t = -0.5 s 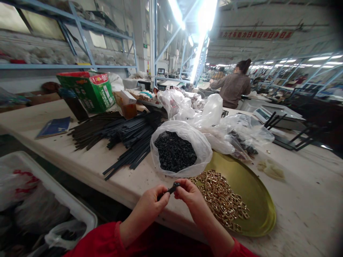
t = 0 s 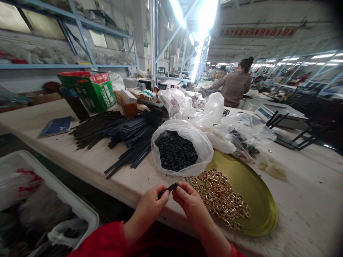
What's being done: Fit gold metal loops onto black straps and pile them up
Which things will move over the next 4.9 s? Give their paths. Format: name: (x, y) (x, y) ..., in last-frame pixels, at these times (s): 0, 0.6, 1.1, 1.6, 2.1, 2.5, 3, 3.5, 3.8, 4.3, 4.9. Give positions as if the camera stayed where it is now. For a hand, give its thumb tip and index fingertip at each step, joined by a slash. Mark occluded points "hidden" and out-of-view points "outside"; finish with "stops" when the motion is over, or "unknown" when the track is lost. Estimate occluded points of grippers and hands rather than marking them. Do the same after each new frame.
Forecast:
black strap: (167, 190) (166, 183) (138, 173) (136, 174) (143, 185) (155, 188) (161, 195) (163, 198) (165, 202) (164, 206) (165, 214)
small black keeper loop: (175, 186) (152, 167) (152, 167) (148, 165) (156, 181) (163, 186) (167, 191) (169, 195) (170, 200) (169, 204) hidden
left hand: (169, 192)/(172, 198) (167, 184)/(167, 190) (140, 174)/(138, 180) (138, 174)/(137, 181) (144, 187)/(143, 193) (155, 190)/(159, 194) (162, 196)/(164, 204) (164, 201)/(163, 212) (166, 204)/(168, 214) (166, 210)/(172, 201) (167, 213)/(164, 212)
right hand: (177, 188)/(178, 186) (176, 185)/(177, 184) (157, 168)/(154, 165) (150, 166)/(148, 169) (156, 182)/(153, 182) (165, 185)/(165, 186) (169, 190)/(171, 191) (171, 192)/(170, 192) (172, 197)/(171, 196) (174, 199)/(172, 199) (168, 216)/(168, 215)

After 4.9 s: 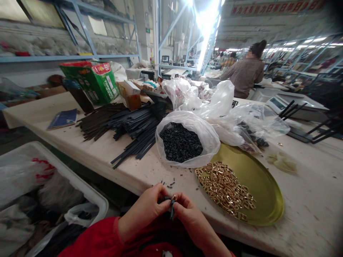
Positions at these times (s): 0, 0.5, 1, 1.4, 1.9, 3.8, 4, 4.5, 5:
black strap: (169, 202) (173, 207) (173, 210) (170, 215) (169, 218) (168, 202) (158, 176) (157, 174) (155, 172)
black strap: hidden hidden hidden hidden hidden hidden hidden (146, 148) (160, 164)
left hand: (171, 201)/(168, 200) (173, 214)/(175, 210) (173, 216)/(180, 211) (171, 221)/(179, 209) (171, 227)/(179, 212) (174, 205)/(172, 205) (167, 174)/(163, 172) (147, 147)/(145, 147) (163, 172)/(163, 176)
right hand: (172, 205)/(172, 204) (180, 199)/(185, 203) (176, 205)/(177, 209) (177, 210)/(175, 214) (176, 210)/(175, 219) (178, 198)/(174, 199) (177, 180)/(177, 184) (178, 178)/(179, 176) (167, 187)/(165, 184)

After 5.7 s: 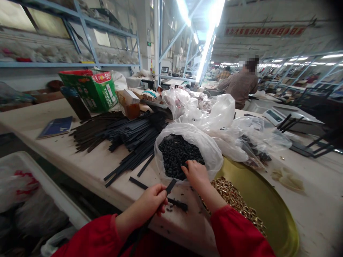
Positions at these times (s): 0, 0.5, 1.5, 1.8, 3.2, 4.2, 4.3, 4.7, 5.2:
black strap: (156, 205) (158, 214) (184, 221) (181, 214) (179, 235) (181, 232) (181, 233) (185, 238) (173, 199)
small black keeper loop: (184, 167) (183, 168) (194, 221) hidden hidden hidden hidden hidden hidden
gold metal buckle loop: hidden hidden hidden (211, 192) (186, 228) (181, 232) (182, 233) (180, 236) hidden
left hand: (168, 192)/(169, 198) (171, 200)/(175, 196) (185, 227)/(186, 212) (185, 216)/(184, 222) (183, 232)/(185, 241) (184, 239)/(178, 243) (183, 239)/(178, 243) (184, 244)/(176, 245) (177, 206)/(178, 203)
right hand: (185, 167)/(186, 166) (184, 168)/(183, 167) (187, 223)/(186, 220) (212, 197)/(209, 197) (190, 226)/(185, 220) (185, 231)/(181, 233) (187, 230)/(181, 233) (182, 237)/(185, 241) (184, 185)/(183, 192)

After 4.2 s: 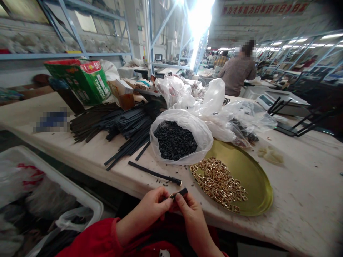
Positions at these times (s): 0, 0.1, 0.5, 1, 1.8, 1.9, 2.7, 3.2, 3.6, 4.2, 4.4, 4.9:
black strap: (173, 196) (172, 197) (176, 201) (166, 174) (165, 172) (165, 174) (166, 179) (167, 186) (169, 194) (168, 193) (170, 199) (166, 202)
gold metal buckle loop: (173, 196) (173, 197) (172, 199) hidden hidden hidden hidden hidden hidden (168, 191) (172, 196) (180, 195)
small black keeper loop: hidden hidden hidden hidden (173, 168) (173, 171) (174, 175) (173, 184) (173, 193) (172, 193) hidden hidden
left hand: (174, 201)/(170, 204) (174, 201)/(170, 205) (175, 204)/(169, 206) (169, 178)/(170, 177) (170, 170)/(172, 177) (170, 174)/(172, 181) (169, 180)/(172, 184) (167, 188)/(168, 198) (170, 196)/(170, 207) (168, 193)/(170, 185) (170, 196)/(169, 188) (169, 208)/(175, 202)
right hand: (176, 194)/(172, 198) (176, 194)/(173, 197) (174, 200)/(176, 204) (175, 162)/(175, 168) (172, 171)/(177, 172) (175, 171)/(176, 176) (176, 176)/(177, 177) (175, 185)/(176, 186) (174, 194)/(174, 190) (179, 187)/(172, 191) (173, 195)/(171, 198) (174, 194)/(180, 196)

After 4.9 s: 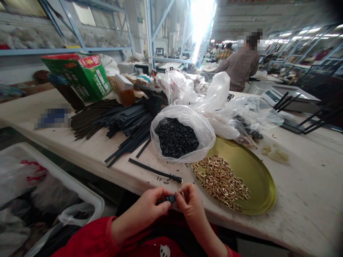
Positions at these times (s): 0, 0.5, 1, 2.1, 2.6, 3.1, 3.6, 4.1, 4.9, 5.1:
black strap: (167, 200) (169, 212) (169, 213) (171, 203) (171, 205) (148, 176) (151, 171) (150, 190) (157, 167) (159, 166)
black strap: (143, 148) (143, 148) (143, 148) (143, 148) (143, 148) (143, 148) (146, 143) (154, 162) (147, 168) (146, 170)
gold metal buckle loop: (181, 193) (185, 206) (186, 210) (185, 201) (185, 206) (183, 179) hidden hidden hidden hidden
left hand: (169, 206)/(175, 201) (176, 225)/(179, 209) (172, 220)/(170, 231) unknown
right hand: (175, 192)/(180, 195) (176, 205)/(177, 210) (176, 210)/(176, 214) (174, 202)/(169, 190) (175, 205)/(170, 192) (176, 178)/(174, 177) (173, 171)/(173, 165) (169, 179)/(168, 177) (171, 169)/(169, 169) (168, 178)/(165, 183)

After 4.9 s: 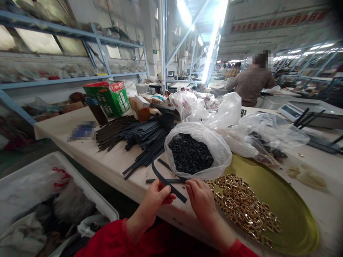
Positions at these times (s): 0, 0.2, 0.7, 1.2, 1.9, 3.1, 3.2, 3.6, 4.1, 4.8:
black strap: (165, 182) (164, 183) (180, 190) (167, 196) (185, 194) (194, 201) (194, 200) (191, 202) (190, 214) (193, 211)
small black keeper loop: hidden hidden hidden (194, 159) (198, 187) hidden hidden hidden hidden hidden
gold metal buckle loop: hidden hidden hidden hidden hidden (222, 184) (220, 183) (202, 207) (204, 211) (198, 205)
left hand: (173, 185)/(171, 182) (176, 190)/(174, 191) (181, 191)/(184, 202) (181, 183)/(182, 188) (185, 195)/(185, 206) (192, 201)/(190, 212) (192, 200)/(192, 211) (197, 206)/(195, 210) (189, 216)/(188, 227) (192, 215)/(194, 221)
right hand: (187, 185)/(184, 185) (185, 194)/(182, 200) (192, 183)/(188, 181) (197, 164)/(192, 159) (201, 188)/(200, 186) (223, 188)/(220, 191) (220, 187)/(217, 190) (197, 214)/(196, 212) (204, 204)/(200, 201) (201, 203)/(193, 200)

